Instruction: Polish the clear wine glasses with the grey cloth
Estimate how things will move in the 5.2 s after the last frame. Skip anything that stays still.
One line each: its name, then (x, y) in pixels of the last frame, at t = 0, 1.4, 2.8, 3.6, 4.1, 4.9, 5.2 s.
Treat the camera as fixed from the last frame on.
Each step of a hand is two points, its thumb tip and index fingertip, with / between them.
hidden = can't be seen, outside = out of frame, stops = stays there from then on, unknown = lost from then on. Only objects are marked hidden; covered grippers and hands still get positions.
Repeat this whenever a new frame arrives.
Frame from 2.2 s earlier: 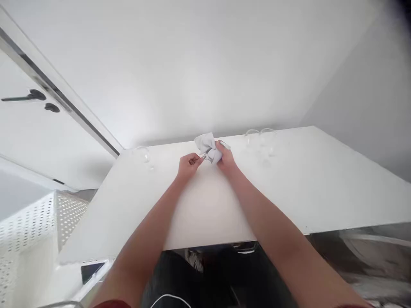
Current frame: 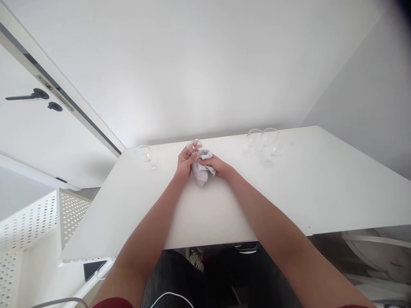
grey cloth: (202, 169) (201, 162) (208, 149) (210, 149) stops
left hand: (197, 153)/(198, 144) (193, 150)/(191, 142) (198, 152)/(189, 144) stops
right hand: (197, 160)/(196, 158) (198, 153)/(200, 157) (212, 144)/(210, 142) (214, 143)/(211, 140) stops

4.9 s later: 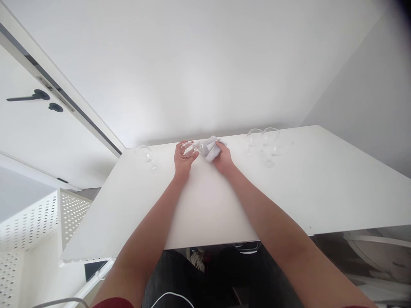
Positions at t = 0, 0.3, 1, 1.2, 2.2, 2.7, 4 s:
grey cloth: (211, 149) (212, 149) (212, 149) (211, 153) (203, 181) (201, 185) (257, 192)
clear wine glass: (192, 150) (191, 149) (184, 149) (184, 148) (192, 151) (192, 152) (253, 154)
left hand: (198, 152)/(189, 144) (197, 152)/(188, 144) (186, 147)/(180, 144) (187, 147)/(178, 142) (200, 154)/(191, 141) (198, 151)/(187, 139) (187, 147)/(192, 148)
right hand: (216, 142)/(213, 140) (215, 143)/(213, 141) (217, 142)/(216, 140) (214, 148)/(211, 146) (198, 167)/(194, 162) (198, 171)/(194, 168) (256, 176)/(248, 164)

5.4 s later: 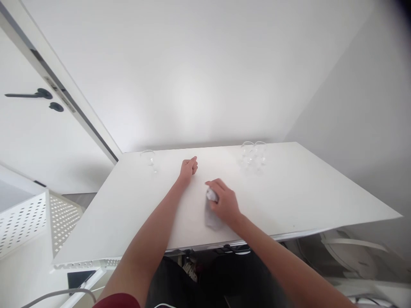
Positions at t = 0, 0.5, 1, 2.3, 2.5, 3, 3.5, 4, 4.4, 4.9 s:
grey cloth: (213, 211) (151, 182) (213, 168) (213, 158) (209, 160) (205, 169) (209, 171) (217, 156) (210, 158) (207, 161)
clear wine glass: (150, 159) (149, 158) (200, 152) (197, 151) (193, 149) (189, 149) (193, 150) (205, 156) (204, 157) (200, 159)
right hand: (214, 200)/(205, 186) (147, 169)/(142, 159) (204, 150)/(203, 151) (219, 154)/(219, 152) (218, 151)/(215, 151) (210, 154)/(206, 156) (212, 154)/(216, 158) (223, 152)/(226, 147) (212, 154)/(213, 149) (206, 161)/(206, 149)

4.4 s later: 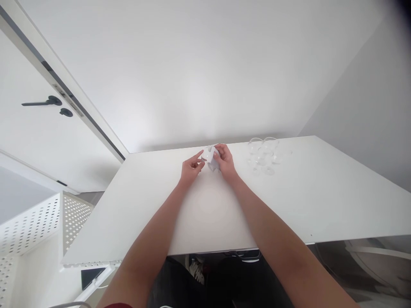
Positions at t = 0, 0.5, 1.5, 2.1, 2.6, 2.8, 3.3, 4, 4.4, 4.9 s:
left hand: (205, 163)/(203, 152) (189, 155)/(193, 156) (192, 153)/(188, 159) (190, 154)/(186, 159) (190, 154)/(185, 160) (189, 154)/(185, 160) (190, 155)/(185, 160) (189, 153)/(184, 162) (194, 155)/(188, 160) (192, 155)/(186, 160)
right hand: (215, 153)/(216, 148) (208, 161)/(208, 148) (206, 162)/(210, 144) (206, 164)/(207, 148) (205, 163)/(208, 147) (205, 165)/(206, 150) (205, 167)/(203, 153) (204, 165)/(206, 149) (209, 158)/(210, 150) (205, 162)/(207, 152)

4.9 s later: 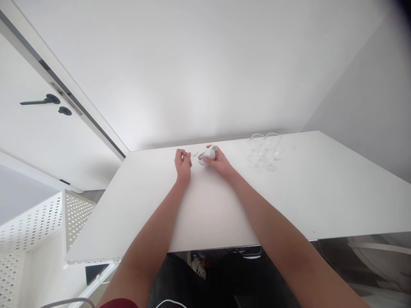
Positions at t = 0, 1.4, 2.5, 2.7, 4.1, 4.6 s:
clear wine glass: (202, 156) (203, 147) (208, 159) (207, 159) (203, 153) (196, 149)
left hand: (191, 153)/(185, 158) (190, 149)/(190, 157) (195, 154)/(190, 161) (194, 155)/(189, 162) (208, 160)/(207, 161) (205, 159)/(205, 157)
right hand: (205, 159)/(207, 149) (224, 143)/(213, 145) (223, 143)/(212, 144) (223, 143)/(211, 145) (204, 157)/(200, 148) (208, 154)/(205, 160)

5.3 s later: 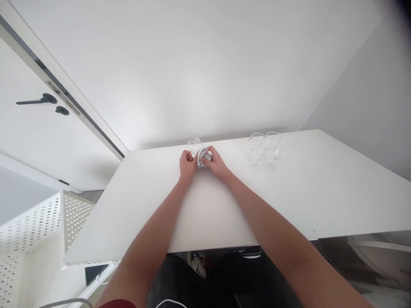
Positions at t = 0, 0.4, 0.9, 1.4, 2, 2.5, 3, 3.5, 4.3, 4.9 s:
grey cloth: (204, 157) (203, 166) (202, 165) (199, 167) (201, 166) (206, 166) (206, 166) (214, 152) stops
clear wine glass: (195, 149) (196, 154) (195, 153) (192, 152) (195, 151) (194, 151) (193, 151) (189, 151) (199, 155) (201, 157)
left hand: (200, 154)/(192, 160) (191, 149)/(198, 149) (187, 148)/(194, 148) (183, 148)/(191, 146) (187, 148)/(196, 145) (193, 150)/(197, 147) (193, 151)/(194, 146) (192, 151)/(185, 144) (207, 160)/(198, 148) (210, 164)/(202, 150)
right hand: (201, 158)/(204, 156) (201, 162)/(201, 157) (203, 161)/(204, 158) (199, 168)/(205, 161) (199, 166)/(203, 160) (205, 157)/(204, 156) (204, 157)/(204, 155) (221, 144)/(218, 145) (211, 155)/(214, 148) (213, 155)/(214, 147)

